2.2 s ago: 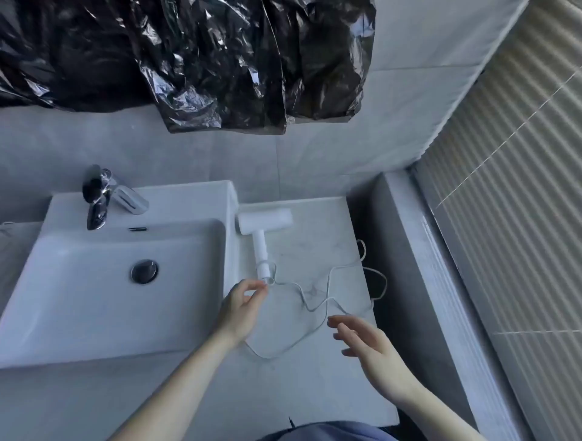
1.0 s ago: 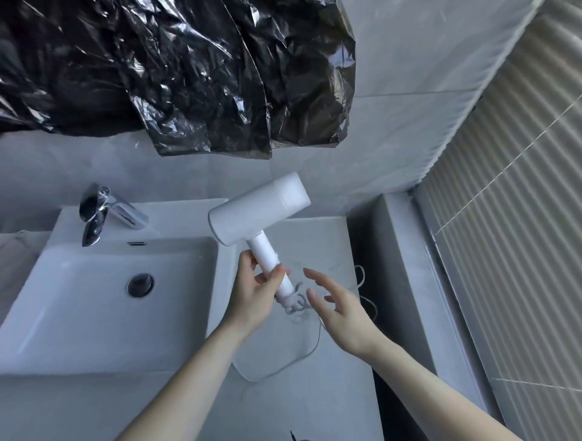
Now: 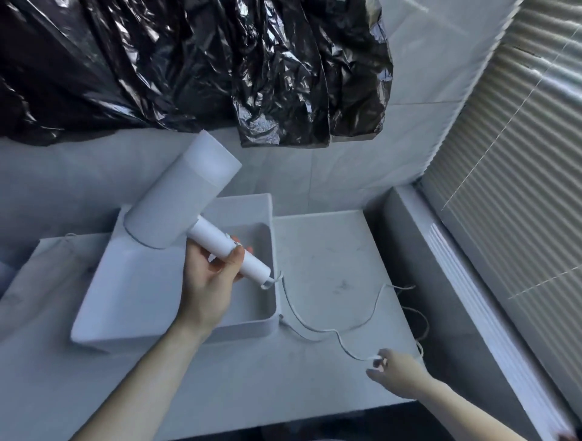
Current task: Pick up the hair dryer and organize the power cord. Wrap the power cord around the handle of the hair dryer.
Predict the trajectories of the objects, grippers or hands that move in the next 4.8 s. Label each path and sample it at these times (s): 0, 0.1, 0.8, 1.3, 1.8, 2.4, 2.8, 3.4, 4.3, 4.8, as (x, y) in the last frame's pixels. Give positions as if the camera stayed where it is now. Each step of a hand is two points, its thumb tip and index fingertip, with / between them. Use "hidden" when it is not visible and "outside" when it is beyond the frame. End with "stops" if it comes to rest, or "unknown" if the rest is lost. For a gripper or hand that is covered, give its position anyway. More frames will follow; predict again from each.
white hair dryer: (191, 209) (182, 236) (190, 287) (165, 361) (98, 405) outside (25, 420) (114, 427) outside outside
white power cord: (362, 355) (351, 358) outside outside outside outside outside outside outside outside
left hand: (237, 250)/(225, 237) (234, 273)/(223, 261) (244, 329)/(236, 316) (236, 391)/(225, 379) (148, 427)/(157, 417) outside/(49, 378) (74, 423)/(83, 361) outside/(122, 418) outside outside
right hand: (369, 371)/(380, 370) (343, 379)/(354, 359) outside outside/(268, 386) (202, 420)/(201, 440) outside (131, 424)/outside (219, 392)/(201, 427) outside outside

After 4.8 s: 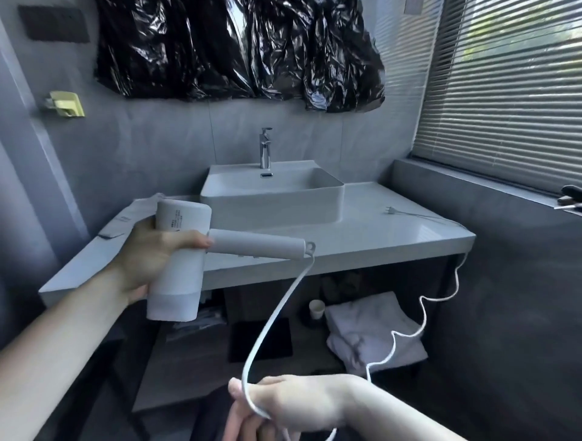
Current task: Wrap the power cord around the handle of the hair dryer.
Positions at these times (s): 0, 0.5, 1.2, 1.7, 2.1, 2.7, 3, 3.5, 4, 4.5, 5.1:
white hair dryer: (193, 249) (189, 282) (204, 262) (223, 316) (215, 313) (200, 258) (196, 278) (222, 308) (214, 307) (198, 296) (201, 331)
white power cord: (268, 416) (357, 365) (290, 399) (367, 329) (378, 319) (359, 387) (316, 323) (382, 302) (356, 301) (300, 327) (309, 329)
left hand: (211, 243)/(204, 234) (206, 276)/(201, 265) (219, 250)/(208, 246) (239, 323)/(235, 290) (224, 311)/(227, 301) (211, 250)/(204, 242) (214, 268)/(198, 259) (242, 312)/(231, 282) (219, 307)/(222, 295) (211, 291)/(206, 283) (221, 324)/(207, 307)
right hand: (230, 374)/(235, 438) (297, 293)/(282, 295) (258, 431)/outside (309, 268)/(330, 293) (346, 247)/(347, 272) (301, 317)/(300, 353) (310, 316)/(328, 352) (327, 238)/(338, 265) (322, 250)/(330, 275) (303, 329)/(308, 378) (302, 329)/(309, 366)

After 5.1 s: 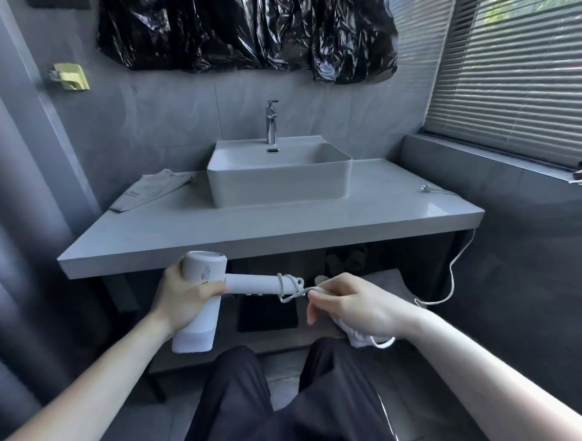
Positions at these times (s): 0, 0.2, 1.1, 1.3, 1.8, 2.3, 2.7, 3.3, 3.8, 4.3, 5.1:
white hair dryer: (211, 293) (217, 297) (227, 265) (224, 259) (216, 252) (222, 275) (226, 278) (219, 255) (212, 262) (229, 273) (223, 259)
white power cord: (314, 290) (305, 290) (339, 270) (312, 257) (294, 276) (315, 268) (335, 274) (303, 237) (292, 248) (313, 259) (325, 244)
left hand: (229, 287)/(216, 272) (235, 297)/(225, 271) (234, 259)/(238, 254) (234, 251)/(232, 247) (227, 242)/(215, 235) (240, 276)/(224, 256) (239, 276)/(232, 269) (231, 248)/(224, 241) (225, 252)/(213, 246) (248, 273)/(229, 253) (237, 256)/(229, 250)
right hand: (307, 290)/(313, 324) (308, 274)/(321, 300) (317, 254)/(317, 262) (309, 253)/(299, 282) (293, 276)/(298, 311) (314, 221)/(328, 241) (314, 219)/(321, 241) (303, 267)/(302, 298) (305, 270)/(318, 294) (320, 221)/(328, 242) (325, 248)/(335, 258)

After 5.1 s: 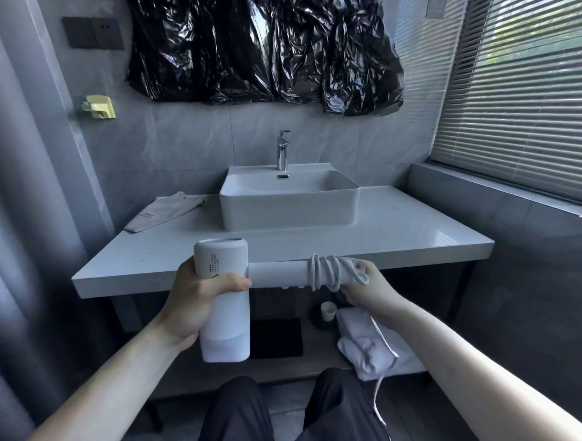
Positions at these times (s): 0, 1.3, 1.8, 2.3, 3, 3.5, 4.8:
white hair dryer: (235, 287) (238, 285) (250, 302) (238, 273) (227, 280) (244, 298) (230, 287)
white power cord: (334, 274) (319, 276) (345, 312) (332, 254) (305, 276) (345, 306) (319, 283)
left hand: (249, 286)/(241, 278) (257, 284)/(240, 263) (268, 304)/(256, 285) (251, 271)/(246, 261) (246, 281)/(228, 256) (262, 302)/(253, 284) (251, 286)/(237, 268)
right hand: (333, 277)/(343, 287) (328, 259)/(348, 282) (319, 262)/(337, 271) (317, 283)/(314, 307) (323, 282)/(345, 302) (330, 237)/(334, 255) (335, 246)/(347, 276)

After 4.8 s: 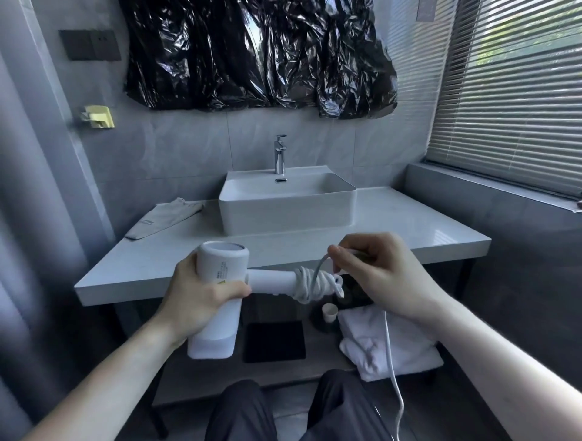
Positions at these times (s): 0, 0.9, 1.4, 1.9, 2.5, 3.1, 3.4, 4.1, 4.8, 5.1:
white hair dryer: (230, 290) (230, 282) (213, 266) (224, 289) (236, 305) (221, 280) (211, 276) (227, 314) (221, 296) (213, 287)
white power cord: (316, 284) (325, 256) (292, 237) (302, 277) (337, 307) (307, 250) (292, 251) (310, 316) (316, 275) (295, 249)
left hand: (251, 289)/(237, 272) (239, 278)/(239, 267) (226, 256)/(216, 248) (244, 286)/(228, 270) (249, 305)/(243, 294) (231, 274)/(229, 266) (225, 267)/(217, 259) (245, 318)/(232, 291) (230, 295)/(225, 290) (223, 280)/(221, 273)
right hand: (331, 247)/(343, 276) (317, 268)/(317, 296) (312, 291)/(310, 326) (322, 263)/(331, 284) (327, 232)/(330, 253) (317, 286)/(312, 320) (314, 306)/(322, 335) (327, 254)/(333, 270) (310, 289)/(317, 305) (310, 299)/(304, 335)

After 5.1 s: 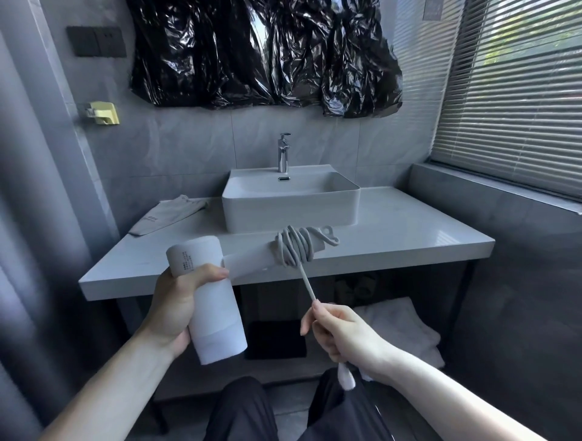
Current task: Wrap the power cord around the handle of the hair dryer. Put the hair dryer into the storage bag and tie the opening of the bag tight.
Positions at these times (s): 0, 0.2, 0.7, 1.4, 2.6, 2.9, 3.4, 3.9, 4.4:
white hair dryer: (216, 284) (213, 282) (218, 296) (246, 309) (235, 255) (247, 227) (251, 218) (252, 229) (261, 241)
white power cord: (298, 247) (293, 248) (296, 284) (334, 324) (279, 271) (279, 253) (275, 248) (279, 266) (292, 281)
light gray drawstring storage bag: (167, 215) (167, 215) (167, 215) (167, 215) (167, 215) (167, 215) (167, 215) (154, 244) (146, 248)
left hand: (227, 276)/(225, 270) (227, 275)/(216, 268) (237, 296)/(218, 278) (267, 316)/(257, 286) (227, 211)/(236, 226) (187, 238)/(179, 235) (175, 233)/(159, 233) (132, 282)/(135, 276) (210, 235)/(202, 236)
right hand: (313, 297)/(307, 333) (312, 320)/(307, 348) (327, 291)/(326, 298) (297, 270)/(294, 253) (268, 279)/(267, 279) (267, 262)/(269, 259) (261, 248)/(265, 249) (265, 263)/(271, 267) (273, 275)/(283, 283)

